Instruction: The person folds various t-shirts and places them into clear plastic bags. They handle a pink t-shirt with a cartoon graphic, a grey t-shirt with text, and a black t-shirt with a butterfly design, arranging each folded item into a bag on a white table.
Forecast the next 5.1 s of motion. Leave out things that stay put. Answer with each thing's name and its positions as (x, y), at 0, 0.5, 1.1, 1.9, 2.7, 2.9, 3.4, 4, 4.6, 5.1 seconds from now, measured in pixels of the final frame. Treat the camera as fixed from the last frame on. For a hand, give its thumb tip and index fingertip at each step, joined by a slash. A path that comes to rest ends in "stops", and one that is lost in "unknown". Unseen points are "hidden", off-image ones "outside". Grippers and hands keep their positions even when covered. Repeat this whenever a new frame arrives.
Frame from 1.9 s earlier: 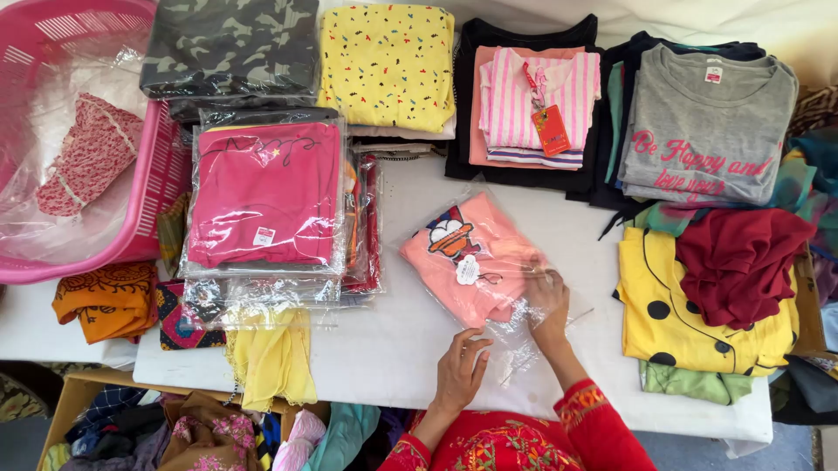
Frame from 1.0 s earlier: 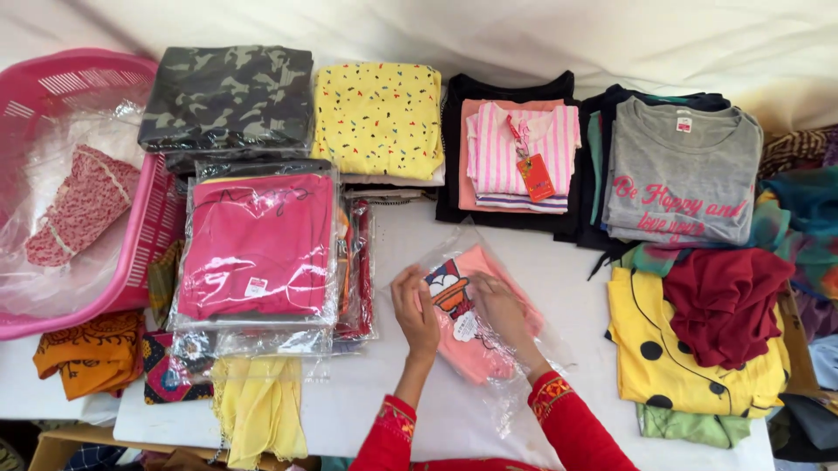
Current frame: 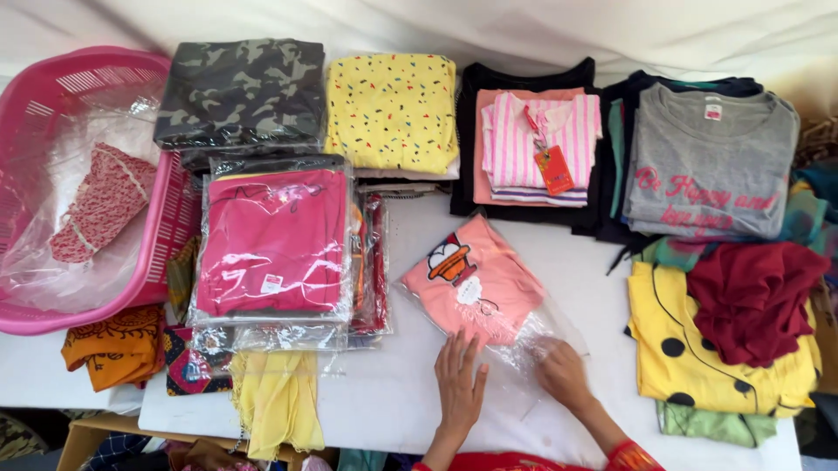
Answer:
pink cartoon t-shirt in clear plastic bag: (473, 283) (478, 294) (482, 290) (484, 287) (481, 312) (481, 313) (478, 308) (486, 305) (501, 309) (505, 321)
left hand: (482, 363)/(472, 335) (505, 410)/(502, 378) (478, 366)/(469, 363) (443, 348)/(436, 341) (466, 339)/(447, 314) (476, 309)/(452, 280) (476, 307)/(452, 276) (421, 332)/(409, 317) (450, 340)/(431, 328) (459, 345)/(432, 328)
right hand: (540, 361)/(534, 351) (530, 349)/(514, 313) (557, 310)/(557, 301) (565, 296)/(569, 293) (510, 327)/(515, 289) (488, 322)/(495, 278) (484, 319)/(491, 277) (547, 277)/(549, 271) (557, 289)/(560, 286) (554, 309)/(562, 313)

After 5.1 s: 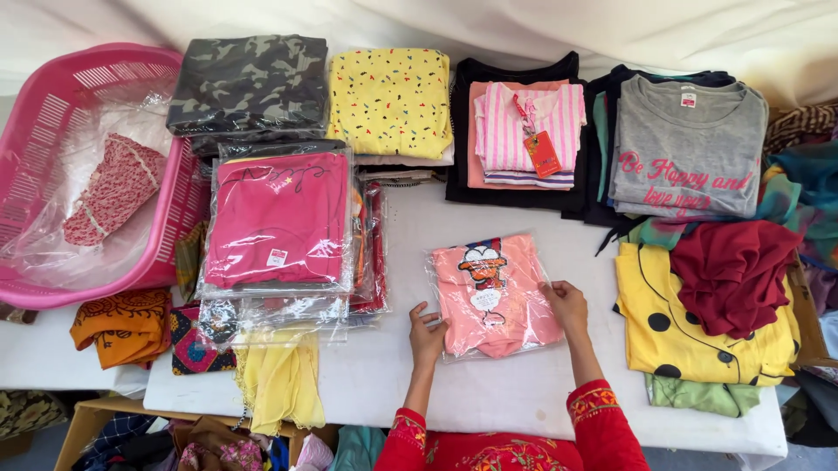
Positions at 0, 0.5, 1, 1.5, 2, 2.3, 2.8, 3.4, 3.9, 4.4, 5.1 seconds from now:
pink cartoon t-shirt in clear plastic bag: (494, 297) (497, 300) (502, 294) (314, 186) (272, 222) stops
left hand: (450, 319)/(424, 304) (452, 319)/(425, 311) (452, 295)/(439, 288) (232, 212)/(195, 197) (271, 236)/(238, 198) (282, 243)/(245, 203) (280, 245)/(243, 206) (279, 245)/(242, 206) (155, 221)/(141, 205) (161, 256)/(149, 244) (155, 237)/(153, 228)
right hand: (541, 285)/(549, 289) (548, 295)/(569, 286) (548, 310)/(559, 299) (400, 208)/(416, 189) (284, 230)/(289, 174) (285, 240)/(287, 192) (288, 244)/(289, 198) (287, 244)/(290, 198) (395, 249)/(391, 233) (470, 333)/(487, 294) (470, 334)/(487, 294)

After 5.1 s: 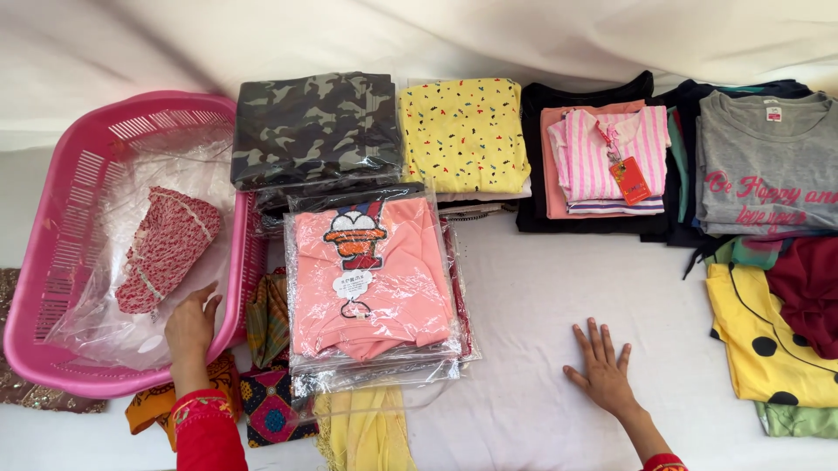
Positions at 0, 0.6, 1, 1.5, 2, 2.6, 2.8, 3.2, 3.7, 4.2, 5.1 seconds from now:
clear plastic bag: (147, 277) (146, 260) (149, 228) (136, 239) (565, 323) (578, 323) (588, 325) (569, 334) (612, 340) (607, 351) (543, 279)
left hand: (219, 295)/(214, 285) (192, 275)/(185, 281) (121, 257)/(115, 268) (359, 313)/(331, 307) (625, 398)/(631, 383) (621, 400)/(603, 355) (612, 408)/(601, 361) (523, 327)/(494, 310) (612, 365)/(601, 319) (521, 315)/(531, 294) (475, 305)/(474, 284)
right hand: (563, 368)/(576, 324) (564, 368)/(576, 324) (567, 367)/(580, 323) (571, 366)/(585, 323) (683, 356)/(654, 321) (661, 357)/(673, 336) (671, 354)/(690, 319) (612, 384)/(624, 341) (628, 390)/(628, 377) (604, 383)/(607, 335) (515, 324)/(526, 279)

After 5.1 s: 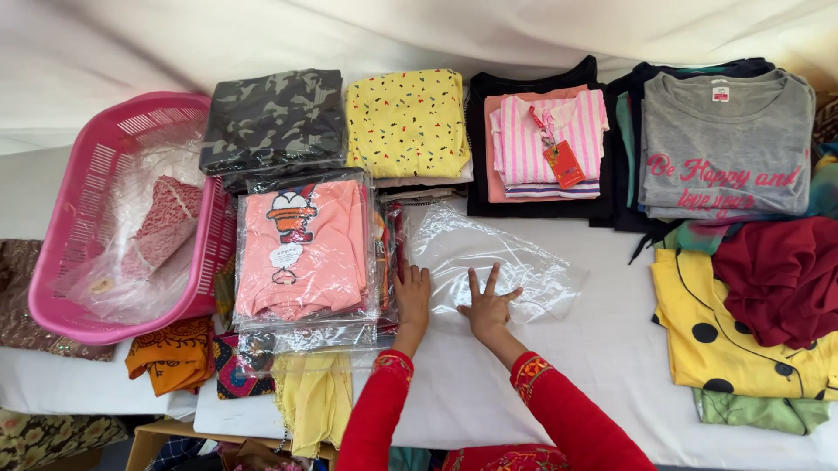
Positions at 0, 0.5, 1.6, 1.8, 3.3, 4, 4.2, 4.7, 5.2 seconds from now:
clear plastic bag: (487, 268) (491, 265) (471, 287) (474, 282) (474, 282) (474, 282) (474, 282) (474, 282) (464, 291)
grey t-shirt with pink lettering: (725, 144) (725, 144) (725, 144) (721, 148) (772, 153) (751, 153) (752, 133) (524, 322) (542, 283)
left hand: (420, 291)/(420, 271) (467, 306)/(448, 281) (532, 340)/(516, 311) (530, 341)/(517, 301) (533, 341)/(518, 302) (528, 343)/(514, 306) (530, 342)/(515, 306) (530, 342)/(513, 325) (530, 349)/(524, 341)
right hand: (458, 310)/(471, 269) (517, 319)/(517, 293) (634, 186)/(657, 176) (622, 183)/(652, 162) (779, 160)/(794, 156) (733, 161)/(757, 156) (716, 151)/(734, 144) (529, 328)/(526, 310) (542, 282)/(554, 279)

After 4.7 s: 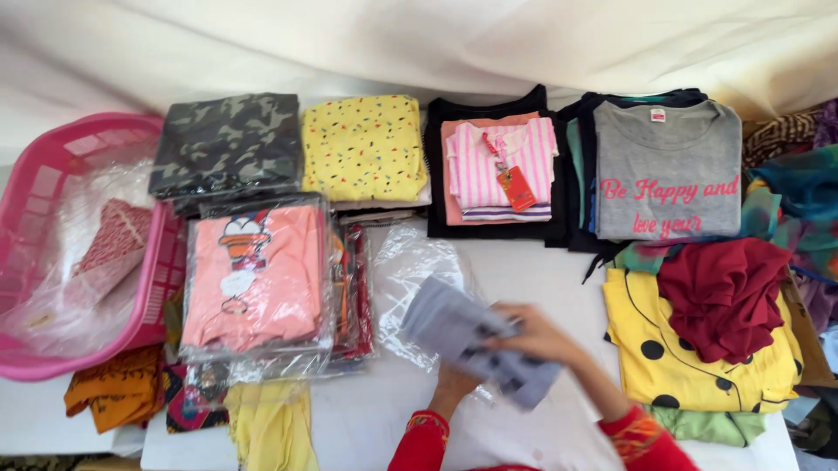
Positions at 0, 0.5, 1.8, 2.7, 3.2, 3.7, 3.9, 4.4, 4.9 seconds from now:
clear plastic bag: (426, 294) (424, 310) (435, 314) (432, 314) (452, 315) (442, 307) (438, 306) (432, 305) (444, 301)
grey t-shirt with pink lettering: (479, 341) (503, 297) (538, 353) (551, 385) (571, 390) (543, 369) (540, 366) (517, 359) (511, 358)
left hand: (494, 357)/(477, 340) (495, 363)/(489, 355) (475, 365)/(474, 335) (486, 337)/(486, 316) (488, 342)/(491, 326) (488, 341)/(491, 322) stops
right hand: (487, 346)/(484, 327) (502, 296)/(514, 292) (534, 353)/(542, 333) (554, 386)/(526, 346) (570, 382)/(562, 347) (540, 351)/(526, 319) (535, 347)/(532, 319) (514, 347)/(506, 316) (509, 330)/(510, 324)

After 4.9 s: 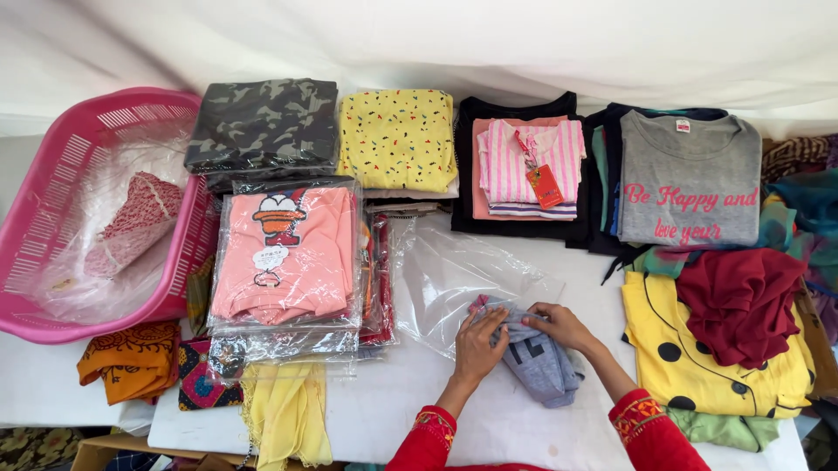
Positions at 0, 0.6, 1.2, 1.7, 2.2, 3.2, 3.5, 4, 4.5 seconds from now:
clear plastic bag: (471, 285) (470, 292) (468, 288) (469, 285) (477, 299) (524, 324) (521, 321) (513, 321) (509, 313)
grey t-shirt with pink lettering: (528, 349) (519, 337) (524, 332) (495, 318) (529, 329) (529, 339) (530, 338) (514, 320) (506, 301)
left hand: (505, 328)/(506, 310) (553, 369)/(539, 338) (525, 373)/(523, 357) (512, 345)/(522, 316) (551, 364)/(562, 343) (565, 408)/(582, 400) (563, 409)/(575, 401) (557, 419)/(569, 404) (558, 412)/(573, 395)
right hand: (524, 324)/(525, 319) (524, 310)/(521, 301) (507, 339)/(507, 315) (471, 342)/(455, 312) (503, 343)/(494, 313) (514, 337)/(523, 299) (482, 354)/(477, 327) (477, 321)/(470, 296) (479, 303)/(485, 267)

